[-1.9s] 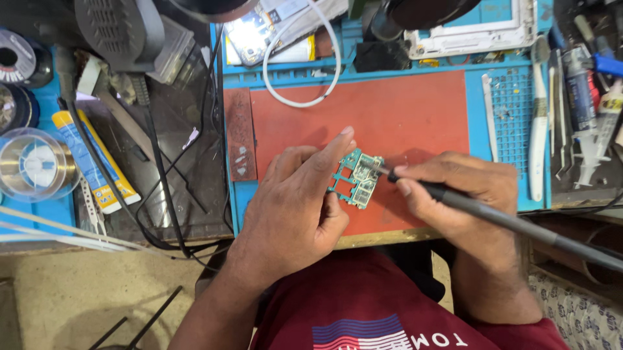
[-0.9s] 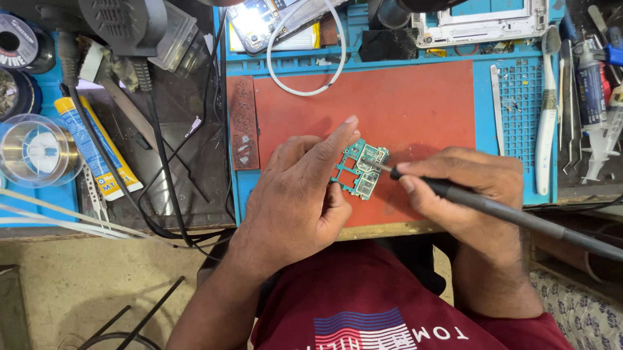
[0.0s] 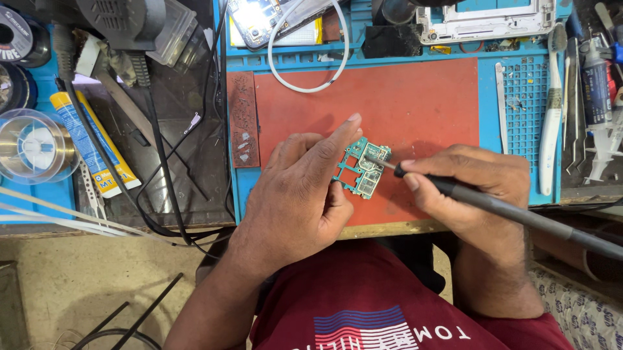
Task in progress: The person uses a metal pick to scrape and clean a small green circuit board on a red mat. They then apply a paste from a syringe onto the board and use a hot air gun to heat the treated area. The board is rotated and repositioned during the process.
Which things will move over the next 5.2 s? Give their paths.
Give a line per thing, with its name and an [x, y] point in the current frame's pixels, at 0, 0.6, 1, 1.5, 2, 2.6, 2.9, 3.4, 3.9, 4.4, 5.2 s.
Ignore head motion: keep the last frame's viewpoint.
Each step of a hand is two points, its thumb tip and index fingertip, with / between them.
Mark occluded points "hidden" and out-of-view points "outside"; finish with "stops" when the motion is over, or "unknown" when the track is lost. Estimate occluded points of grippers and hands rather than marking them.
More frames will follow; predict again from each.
black-handled soldering iron (metal pick): [484, 201] [484, 200] [482, 203] [507, 194] [496, 176] [487, 213] [473, 225] [467, 230] stops
left hand: [335, 190]/[353, 116] [336, 190]/[353, 116] [336, 190]/[354, 117] [337, 191]/[355, 117] [354, 187]/[366, 100] [335, 183]/[343, 95] [335, 186]/[346, 100] stops
right hand: [407, 181]/[408, 162] [410, 181]/[411, 162] [411, 180]/[413, 163] [432, 169]/[432, 159] [439, 153]/[432, 142] [415, 182]/[419, 166] [403, 189]/[411, 174] [398, 195]/[407, 178] [396, 192]/[406, 174] stops

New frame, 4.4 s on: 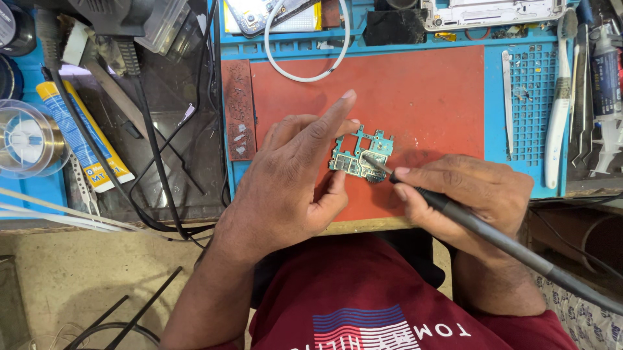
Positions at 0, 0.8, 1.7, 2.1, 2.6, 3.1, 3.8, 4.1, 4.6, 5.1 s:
black-handled soldering iron (metal pick): [469, 220] [468, 224] [480, 208] [481, 207] [483, 201] [483, 201] [466, 199] [468, 201] [475, 197] [474, 199]

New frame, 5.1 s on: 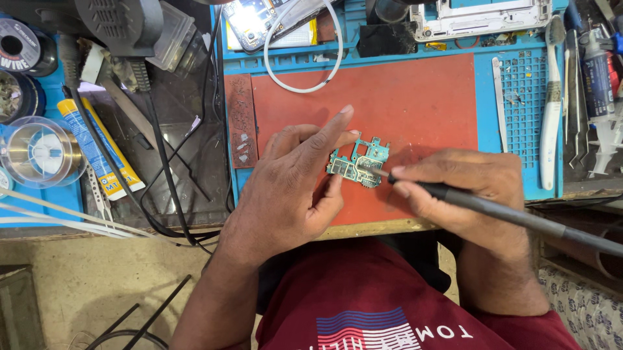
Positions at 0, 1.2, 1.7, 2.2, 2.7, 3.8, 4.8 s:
black-handled soldering iron (metal pick): [472, 202] [507, 194] [489, 202] [489, 204] [486, 204] [482, 198] [484, 204]
left hand: [334, 182]/[344, 105] [343, 185]/[351, 109] [353, 197]/[349, 107] [344, 195]/[354, 106] [345, 194]/[358, 111] [346, 193]/[350, 109] [344, 193]/[348, 109]
right hand: [402, 187]/[401, 166] [429, 171]/[429, 157] [416, 186]/[418, 165] [413, 188]/[415, 168] [413, 191]/[414, 169] [408, 193]/[408, 169] [408, 194]/[408, 170]

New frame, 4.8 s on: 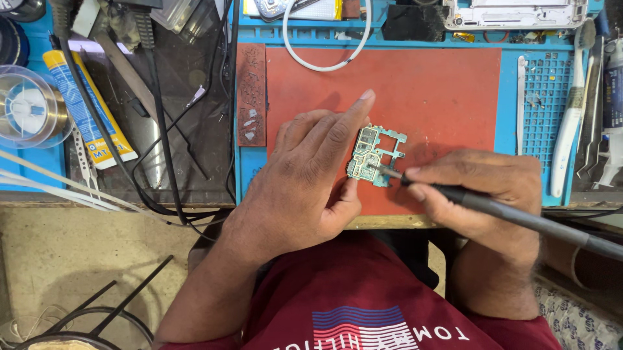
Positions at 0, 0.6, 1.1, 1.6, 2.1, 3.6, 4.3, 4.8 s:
black-handled soldering iron (metal pick): [490, 206] [485, 233] [472, 233] [475, 230] [476, 227] [468, 222] [479, 203] [475, 200]
left hand: [348, 184]/[365, 94] [368, 184]/[349, 85] [369, 185]/[355, 118] [369, 184]/[356, 118] [369, 184]/[355, 118] [369, 185]/[355, 119] [364, 185]/[361, 117] [357, 186]/[361, 118]
right hand: [413, 190]/[415, 165] [422, 189]/[431, 177] [408, 192]/[416, 172] [408, 192]/[415, 173] [407, 190]/[414, 171] [402, 185]/[409, 163] stops

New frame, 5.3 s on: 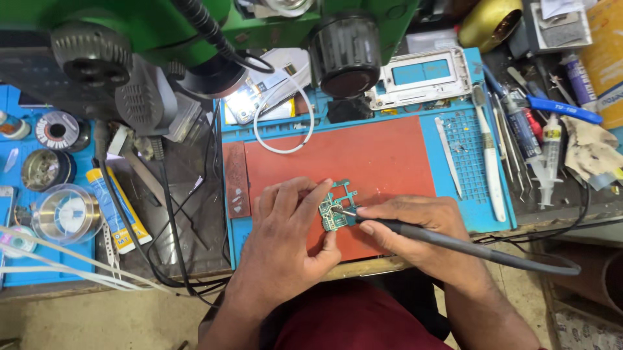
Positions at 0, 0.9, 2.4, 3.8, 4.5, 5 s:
black-handled soldering iron (metal pick): [423, 234] [430, 257] [427, 249] [432, 256] [432, 253] [436, 244]
left hand: [332, 239]/[328, 181] [322, 233]/[331, 157] stops

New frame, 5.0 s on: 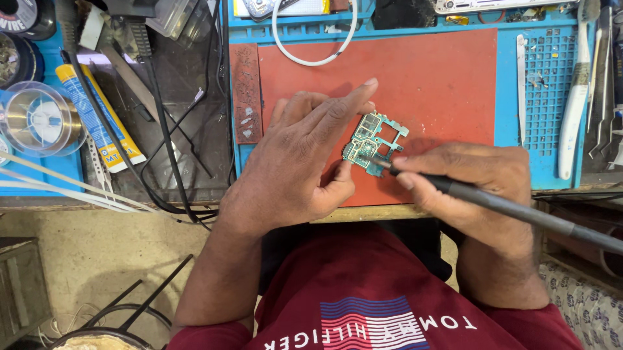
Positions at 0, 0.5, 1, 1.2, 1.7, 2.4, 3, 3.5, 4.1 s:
small green circuit board: [374, 143] [374, 143] [374, 145] [373, 145] [366, 152] [371, 156] stops
black-handled soldering iron (metal pick): [475, 195] [474, 202] [487, 198] [504, 193] [480, 186] [483, 195] [484, 191] [490, 184] [490, 187]
left hand: [342, 172]/[370, 79] [341, 172]/[369, 79] [339, 169]/[370, 79] [362, 182]/[363, 84] [349, 185]/[352, 86] [346, 183]/[355, 85] [341, 182]/[358, 86] stops
right hand: [401, 181]/[400, 159] [405, 183]/[404, 163] [415, 178]/[414, 159] [428, 166]/[427, 149] [411, 173]/[407, 154] [413, 176]/[413, 156] [415, 180]/[413, 155] [417, 178]/[413, 154] [418, 183]/[414, 158]

